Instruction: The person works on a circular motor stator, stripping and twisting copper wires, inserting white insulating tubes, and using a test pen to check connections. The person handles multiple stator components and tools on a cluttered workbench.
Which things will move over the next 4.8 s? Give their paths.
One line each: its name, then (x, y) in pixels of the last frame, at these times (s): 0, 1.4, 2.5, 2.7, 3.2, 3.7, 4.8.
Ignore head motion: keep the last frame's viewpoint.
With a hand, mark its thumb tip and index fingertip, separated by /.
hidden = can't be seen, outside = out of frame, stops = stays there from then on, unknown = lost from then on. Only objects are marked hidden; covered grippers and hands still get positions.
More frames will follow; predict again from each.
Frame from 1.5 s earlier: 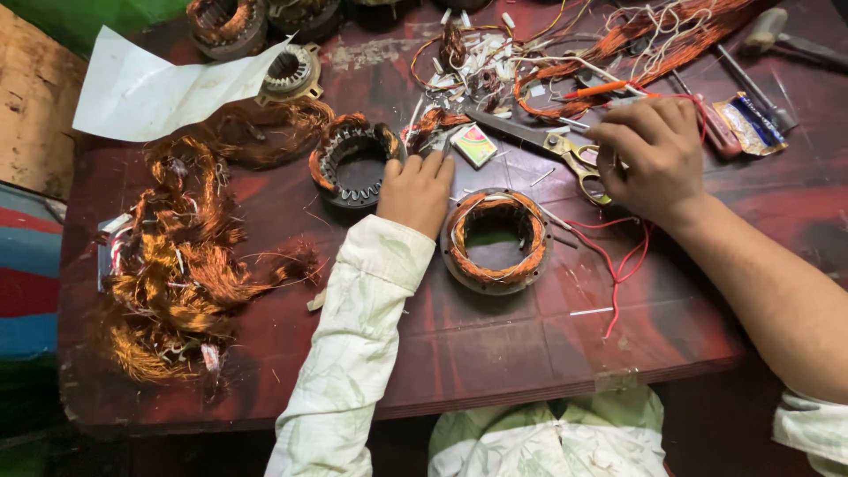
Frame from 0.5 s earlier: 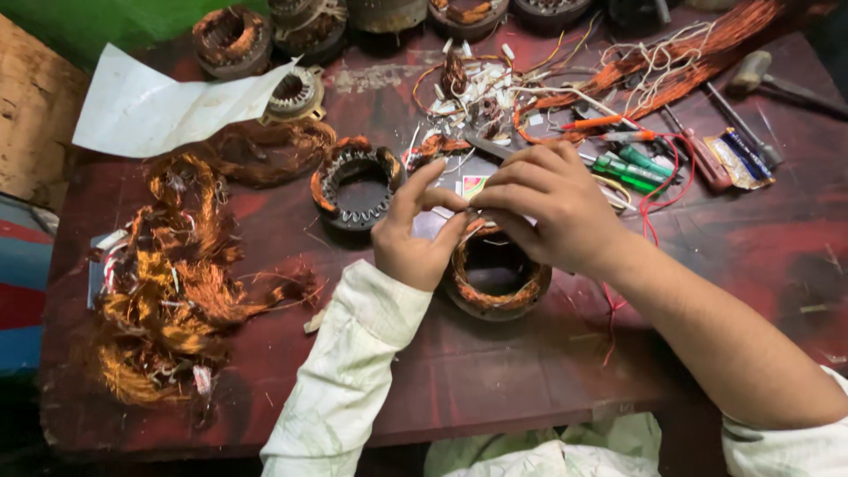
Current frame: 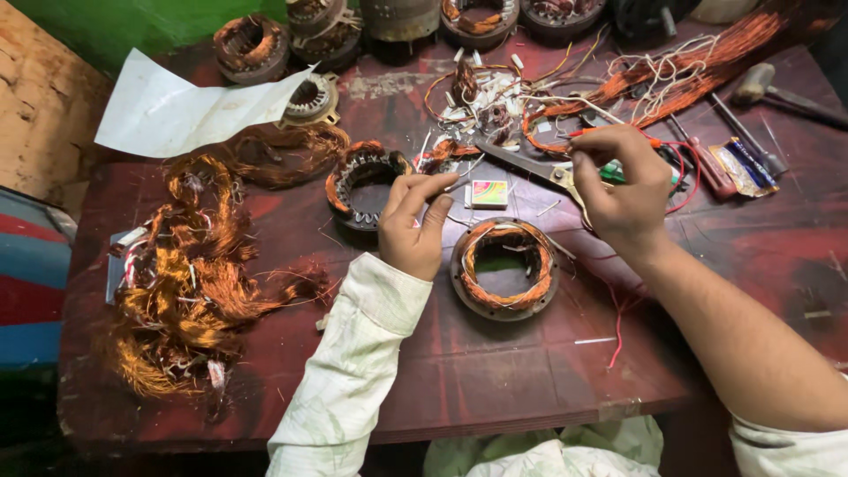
short thin dark stick: (559, 150) hidden (545, 193) (535, 210) hidden hidden hidden
short thin dark stick: (458, 186) (444, 187) hidden hidden (439, 210) (441, 212) (443, 220)
left hand: (450, 196)/(449, 175) (448, 197)/(435, 180) (434, 205)/(431, 190) (430, 213)/(426, 196) (434, 224)/(429, 209) (435, 227)/(429, 211) (439, 232)/(431, 219)
right hand: (575, 154)/(577, 143) (535, 188)/(541, 170) (559, 226)/(555, 202) (564, 241)/(559, 217) (558, 253)/(554, 232) (556, 260)/(552, 236) (557, 252)/(555, 228)

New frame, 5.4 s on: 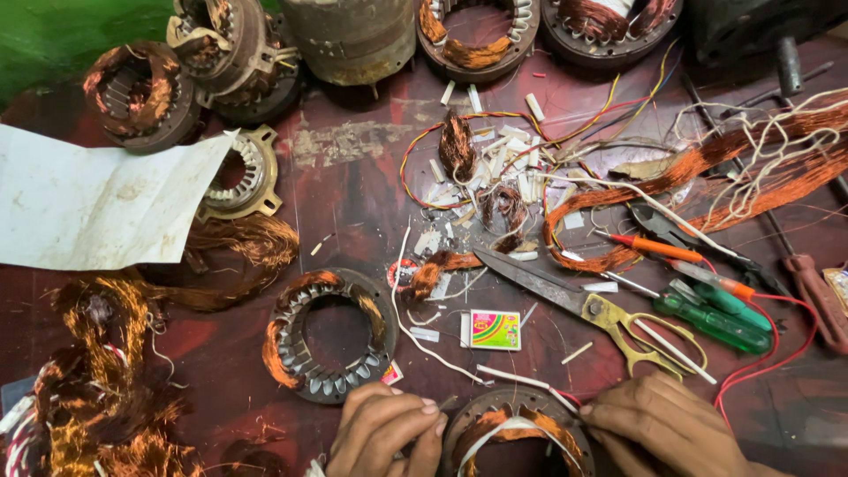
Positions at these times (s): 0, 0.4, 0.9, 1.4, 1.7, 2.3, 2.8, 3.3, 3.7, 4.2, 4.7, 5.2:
pair of orange test pens with red leads: (686, 261) (686, 261) (686, 261) (686, 261) (686, 261) (686, 261) (692, 264) (688, 275) (764, 271) outside outside (801, 219)
left hand: (440, 409)/(428, 413) (431, 415)/(419, 418) (442, 424)/(430, 427) (443, 425)/(431, 429) (435, 419)/(432, 405) (438, 423)/(433, 414) (443, 424)/(440, 418) (449, 422)/(444, 416) (452, 423)/(446, 415) (452, 421)/(447, 415) (451, 423)/(446, 412) (425, 423)/(418, 386)
right hand: (595, 422)/(595, 407) (623, 409)/(617, 388) (615, 414)/(610, 392) (609, 410)/(600, 387) (621, 398)/(627, 377) (717, 298)/(739, 270) (716, 298)/(724, 271) (703, 297)/(710, 269) (785, 276)/(816, 271) outside outside (791, 257)/(824, 227)

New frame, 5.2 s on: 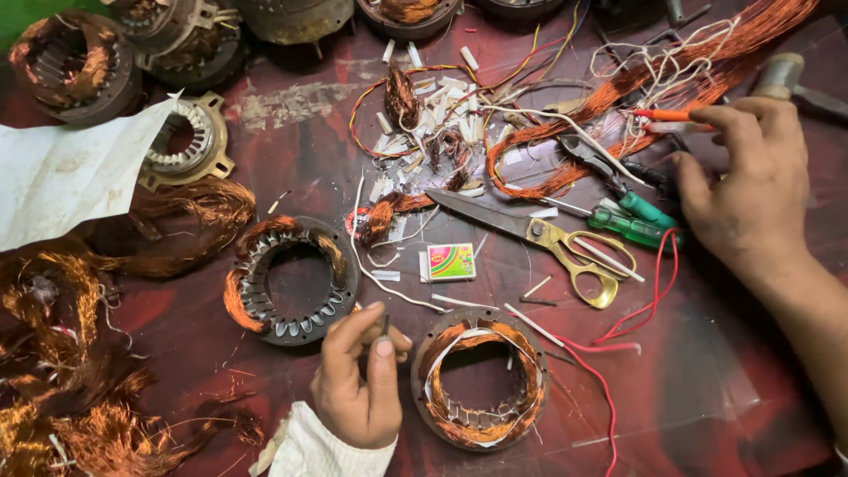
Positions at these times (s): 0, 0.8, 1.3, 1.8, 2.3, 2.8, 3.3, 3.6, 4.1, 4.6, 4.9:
pair of orange test pens with red leads: (686, 121) (659, 118) stops
left hand: (383, 341)/(373, 306) (400, 331)/(393, 309) (400, 331)/(390, 309) (369, 315)/(369, 299) (406, 323)/(406, 303) (411, 337)/(409, 317) (515, 448)/(545, 449) (517, 422)/(531, 418) (488, 394)/(470, 377) (486, 393)/(468, 381) (496, 432)/(478, 404)
right hand: (685, 160)/(705, 127) (645, 211)/(644, 203) (701, 195)/(712, 185) (658, 168)/(664, 162) (638, 176)/(637, 162) (616, 175)/(626, 166) (613, 169)/(618, 160) (618, 179)/(611, 160) (618, 169)/(616, 159) stops

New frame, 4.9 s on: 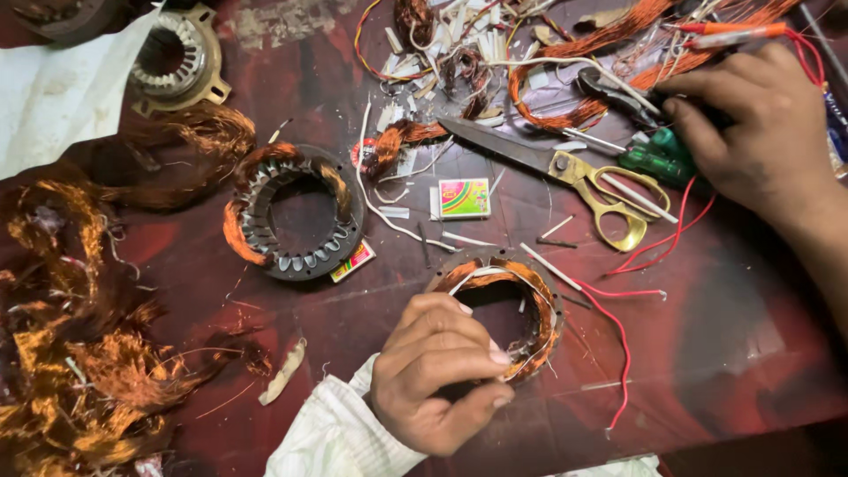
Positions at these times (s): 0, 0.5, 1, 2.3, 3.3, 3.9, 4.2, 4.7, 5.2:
round stator with copper windings, white ties and red leads: (494, 318) (494, 318) (494, 318) (489, 329) (433, 309) (426, 300) (419, 304) stops
left hand: (508, 387)/(491, 359) (500, 410)/(527, 417) (520, 406)/(528, 382) (538, 402)/(515, 353) (410, 377)/(428, 339) (416, 362)/(398, 350) (408, 366)/(380, 344) (372, 380)/(360, 354) (330, 355)/(330, 335)
right hand: (674, 109)/(674, 96) (674, 122)/(670, 104) (706, 120)/(705, 105) (674, 170)/(705, 126) (589, 275)/(595, 261) (580, 271)/(568, 250) (619, 239)/(636, 225) (723, 160)/(744, 137) (623, 201)/(633, 170)

